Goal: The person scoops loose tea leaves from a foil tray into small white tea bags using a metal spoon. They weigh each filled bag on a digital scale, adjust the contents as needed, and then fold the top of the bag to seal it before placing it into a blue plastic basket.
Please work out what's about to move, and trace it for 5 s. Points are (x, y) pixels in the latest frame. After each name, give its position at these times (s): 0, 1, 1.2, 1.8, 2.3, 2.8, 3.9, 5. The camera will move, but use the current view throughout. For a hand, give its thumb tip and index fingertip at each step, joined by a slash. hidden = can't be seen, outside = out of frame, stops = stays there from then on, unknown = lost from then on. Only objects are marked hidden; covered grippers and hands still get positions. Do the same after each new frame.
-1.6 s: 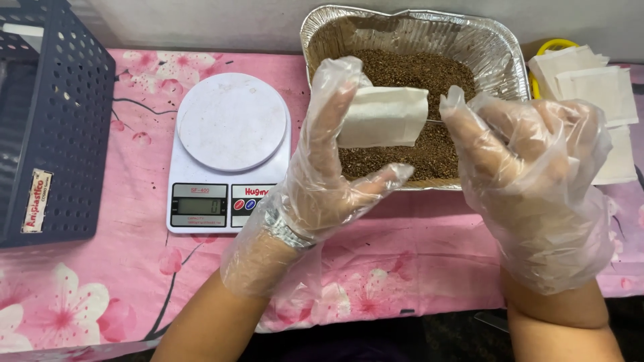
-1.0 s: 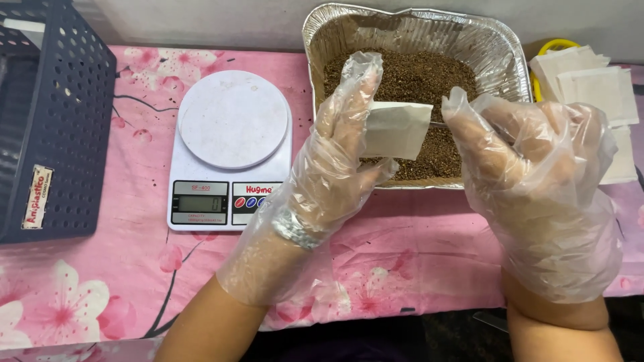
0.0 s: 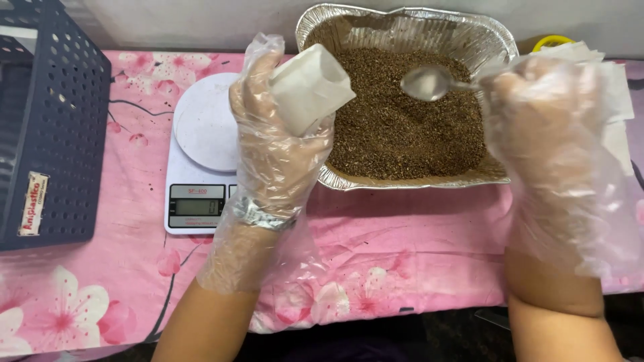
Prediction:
white tea bag: (310, 88) (375, 106) (392, 113) (410, 125) (361, 87) (326, 66) (386, 112) (377, 96)
metal spoon: (465, 85) (492, 108) (511, 107) (467, 119) (493, 72) (438, 104) (492, 115) (438, 147)
left hand: (325, 109)/(269, 51) (363, 145)/(350, 65) (383, 149)/(376, 78) (414, 159)/(396, 91) (393, 112)/(330, 48) (358, 85)/(286, 18) (381, 147)/(369, 68) (406, 116)/(339, 55)
right hand: (489, 79)/(504, 94) (531, 116)/(513, 105) (620, 110)/(571, 102) (496, 106)/(507, 115) (538, 67)/(528, 85) (455, 92)/(464, 102) (555, 110)/(531, 109) (459, 140)/(459, 123)

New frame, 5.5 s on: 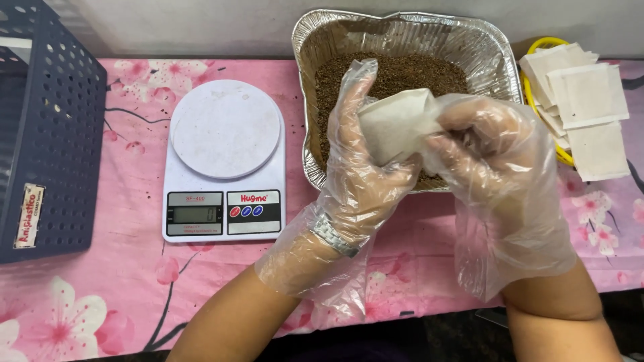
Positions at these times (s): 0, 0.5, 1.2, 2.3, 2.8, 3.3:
white tea bag: (399, 125) (455, 118) (424, 104) (324, 71) (327, 73) (337, 77)
metal spoon: (451, 153) (473, 159) hidden (432, 124) (424, 98) (415, 128)
left hand: (429, 144)/(356, 80) (429, 145)/(409, 80) (419, 140)/(415, 110) (332, 102)/(320, 80) (337, 101)/(326, 79) (349, 110)/(338, 87)
right hand: (425, 140)/(434, 130) (503, 127)/(510, 113) (468, 115)/(485, 104) (460, 139)/(448, 123) (482, 79)/(514, 105) (435, 136)/(418, 124)

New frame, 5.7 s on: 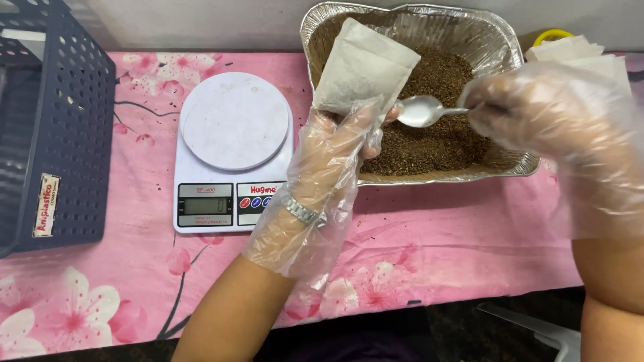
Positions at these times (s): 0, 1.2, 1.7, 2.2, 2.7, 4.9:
white tea bag: (364, 70) (431, 51) (424, 61) (398, 70) (269, 78) (237, 109)
metal spoon: (455, 111) (440, 134) stops
left hand: (382, 97)/(386, 97) (416, 109)/(405, 64) (396, 102)/(384, 96) (369, 90)/(370, 92) (134, 98)/(139, 78) (106, 132)/(91, 107)
right hand: (480, 117)/(466, 116) (489, 27)/(522, 27) (440, 80)/(454, 48) (423, 78)/(446, 63) (298, 86)/(301, 71) (254, 89)/(252, 79)

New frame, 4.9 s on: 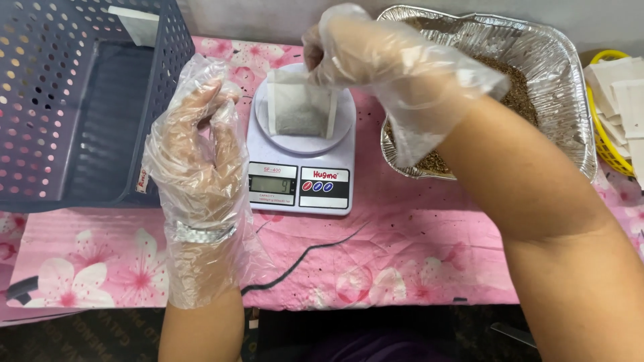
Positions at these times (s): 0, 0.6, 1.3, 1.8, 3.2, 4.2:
white tea bag: (301, 105) (439, 57) (482, 76) (453, 68) (478, 54) (394, 48)
left hand: (220, 110)/(213, 86) (450, 94)/(431, 86) (499, 95)/(486, 61) (479, 99)/(473, 57) (444, 62)/(457, 48) (366, 56)/(357, 53)
right hand: (321, 87)/(318, 77) (602, 108)/(510, 45) (522, 52)/(526, 52) (479, 49)/(471, 30) unknown

